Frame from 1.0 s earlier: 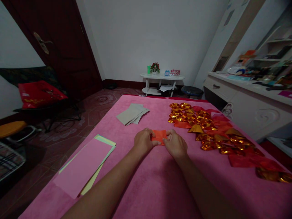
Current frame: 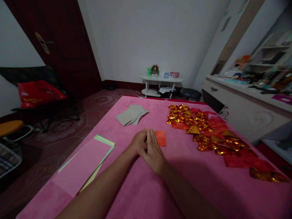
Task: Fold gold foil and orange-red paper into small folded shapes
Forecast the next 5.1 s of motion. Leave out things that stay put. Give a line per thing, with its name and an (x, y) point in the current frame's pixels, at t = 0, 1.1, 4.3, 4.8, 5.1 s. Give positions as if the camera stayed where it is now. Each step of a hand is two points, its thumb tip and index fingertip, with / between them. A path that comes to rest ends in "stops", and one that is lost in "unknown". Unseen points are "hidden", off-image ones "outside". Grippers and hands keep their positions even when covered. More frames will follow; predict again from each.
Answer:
orange-red folded paper: (158, 138) (157, 134) (165, 129) (163, 131) (159, 128)
right hand: (137, 148)/(147, 130) (163, 135)/(166, 126) unknown

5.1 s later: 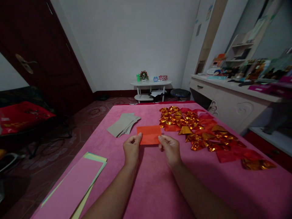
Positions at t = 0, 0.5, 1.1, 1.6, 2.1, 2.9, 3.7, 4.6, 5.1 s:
orange-red folded paper: (149, 135) (146, 135) (153, 152) (161, 144) (150, 135) (151, 138) stops
left hand: (141, 134)/(141, 142) (147, 135)/(146, 139) (150, 140)/(148, 144) (156, 149)/(154, 148) (143, 136)/(143, 134) (148, 140)/(148, 136) (143, 146)/(151, 141) (143, 146)/(150, 147) (147, 142)/(148, 143)
right hand: (160, 136)/(158, 141) (152, 141)/(154, 144) (152, 142)/(154, 143) (162, 136)/(162, 136) (166, 139)/(160, 130) (153, 148)/(147, 139) (162, 149)/(154, 145) (162, 146)/(154, 142) (157, 147)/(152, 137)

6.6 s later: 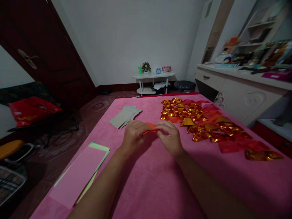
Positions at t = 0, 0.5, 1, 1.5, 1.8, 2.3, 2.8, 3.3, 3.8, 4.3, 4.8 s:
orange-red folded paper: (151, 128) (149, 135) (150, 136) (150, 136) (148, 135) (148, 139) stops
left hand: (151, 131)/(153, 131) (147, 143)/(152, 143) (149, 139)/(148, 131) (148, 147)/(155, 144) (150, 147)/(155, 146) (146, 152)/(154, 144) (150, 147)/(154, 145) (148, 151)/(156, 148) (150, 151)/(154, 148) stops
right hand: (158, 131)/(154, 130) (161, 141)/(154, 141) (161, 141)/(154, 139) (163, 141)/(155, 140) (158, 139)/(155, 141) (159, 138)/(155, 138) (157, 141)/(154, 141) (158, 142)/(154, 142) (158, 144)/(154, 141) (158, 144)/(154, 142) (160, 141)/(155, 138)

